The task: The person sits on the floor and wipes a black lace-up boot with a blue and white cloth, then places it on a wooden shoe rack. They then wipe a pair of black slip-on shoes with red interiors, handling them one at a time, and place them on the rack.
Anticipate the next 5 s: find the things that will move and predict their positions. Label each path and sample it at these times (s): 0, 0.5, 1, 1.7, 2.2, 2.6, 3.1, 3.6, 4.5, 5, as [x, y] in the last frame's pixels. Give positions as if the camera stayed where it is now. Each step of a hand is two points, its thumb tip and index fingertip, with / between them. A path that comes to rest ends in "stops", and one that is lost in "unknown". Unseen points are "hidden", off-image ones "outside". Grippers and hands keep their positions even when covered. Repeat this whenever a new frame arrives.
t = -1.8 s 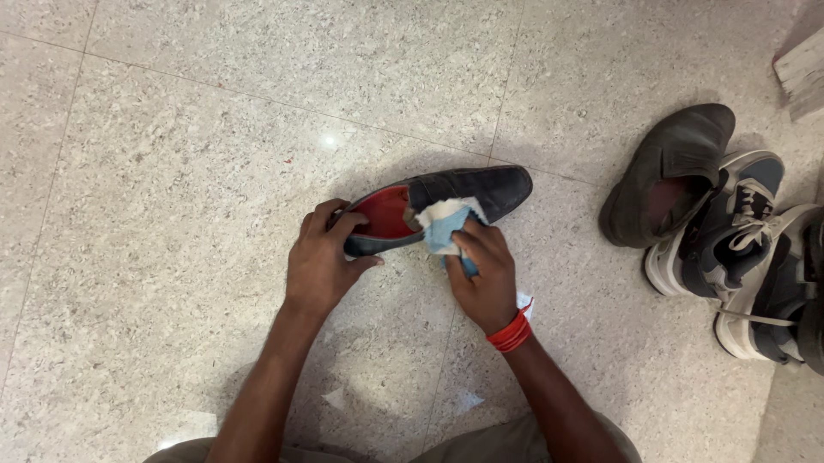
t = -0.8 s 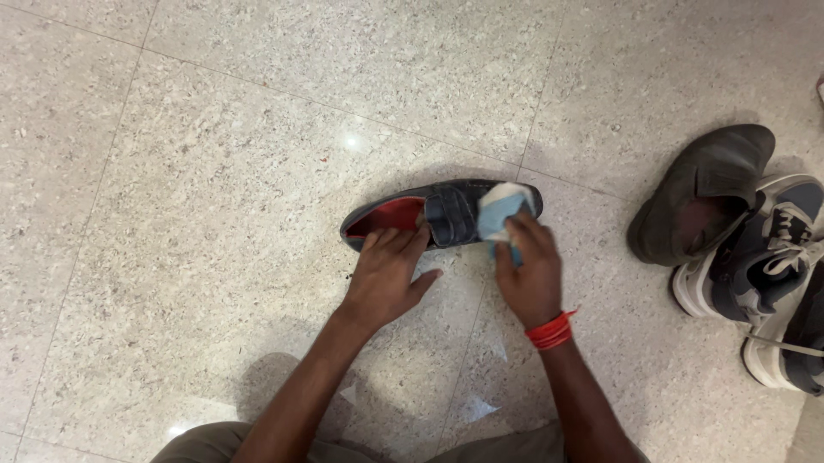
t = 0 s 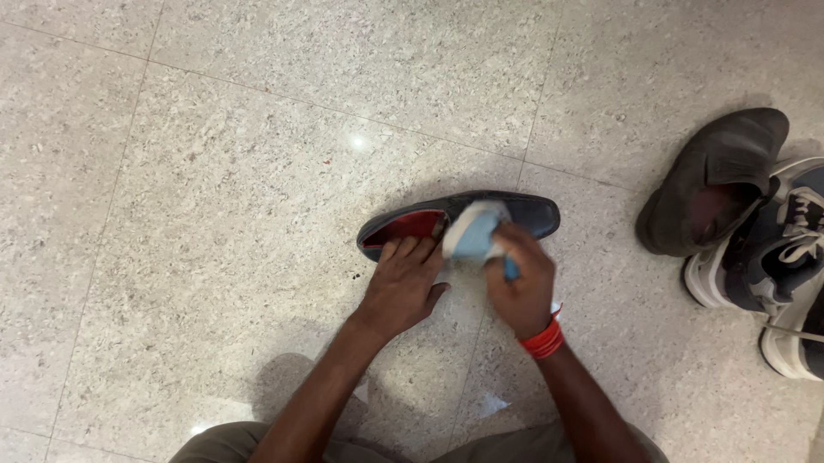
black slip-on shoe with red interior: [457, 224] [456, 223] [456, 226] [435, 228] [429, 226] [425, 225] [426, 228] [424, 227] [447, 217] [451, 222]
blue and white cloth: [476, 233] [478, 220] [497, 217] [447, 243] [432, 259] [465, 240] [495, 225] [450, 239] [470, 235] [510, 207]
left hand: [446, 291]/[442, 249] [447, 289]/[445, 238] [444, 293]/[444, 233] [417, 261]/[413, 208] [402, 264]/[406, 215] [413, 252]/[408, 218] [417, 259]/[411, 226] [425, 249]/[425, 233] [449, 276]/[445, 249] [451, 283]/[442, 238]
right hand: [487, 256]/[484, 235] [493, 249]/[488, 223] [493, 244]/[492, 218] [442, 282]/[440, 257] [441, 292]/[439, 274] [458, 278]/[459, 259] [491, 257]/[494, 227] [463, 274]/[459, 245] [469, 271]/[465, 232] [500, 246]/[515, 209]

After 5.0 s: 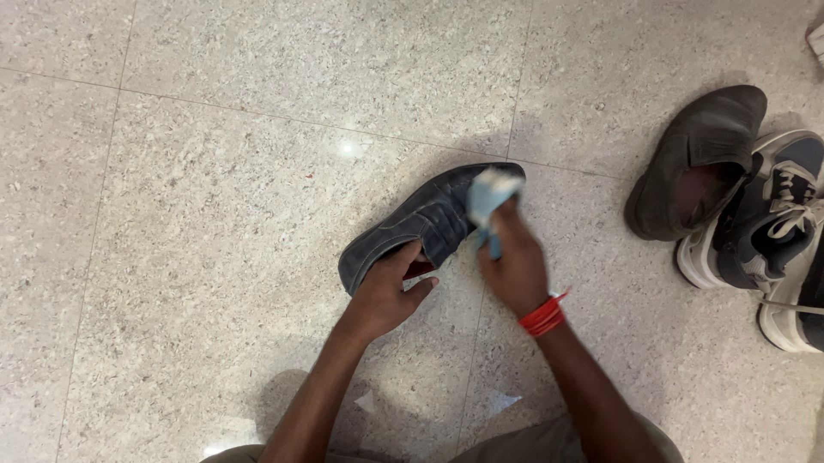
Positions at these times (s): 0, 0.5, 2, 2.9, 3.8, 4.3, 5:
black slip-on shoe with red interior: [431, 221] [433, 225] [420, 222] [442, 250] [443, 246] [439, 242] [441, 237]
blue and white cloth: [491, 201] [519, 195] [510, 239] [455, 249] [527, 208] [520, 209] [489, 223]
left hand: [436, 283]/[424, 238] [434, 284]/[423, 242] [405, 242]/[425, 239] [463, 326]/[452, 288] [462, 321]/[449, 266] [463, 318]/[444, 260] [463, 317]/[444, 261]
right hand: [484, 241]/[496, 202] [504, 229]/[514, 190] [503, 238]/[514, 236] [455, 280]/[459, 260] [528, 221]/[534, 187] [531, 220]/[532, 191] [489, 237]/[494, 213]

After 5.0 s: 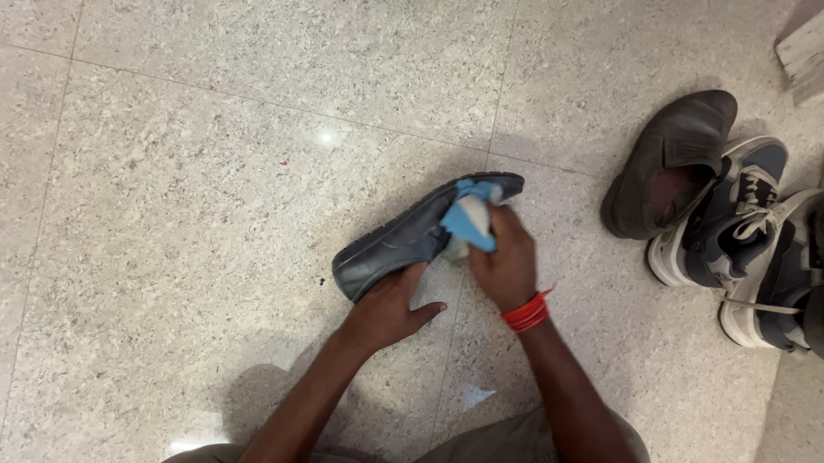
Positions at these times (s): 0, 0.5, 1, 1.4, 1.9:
blue and white cloth: [471, 216] [496, 211] [474, 218] [457, 223] [437, 247]
left hand: [443, 309]/[425, 254] [443, 308]/[424, 251] [436, 305]/[416, 241] [429, 295]/[407, 233] [424, 301]/[421, 241]
right hand: [471, 230]/[477, 205] [497, 221]/[503, 202] [476, 230]/[489, 205] [461, 241]/[465, 212] [436, 267]/[445, 239]

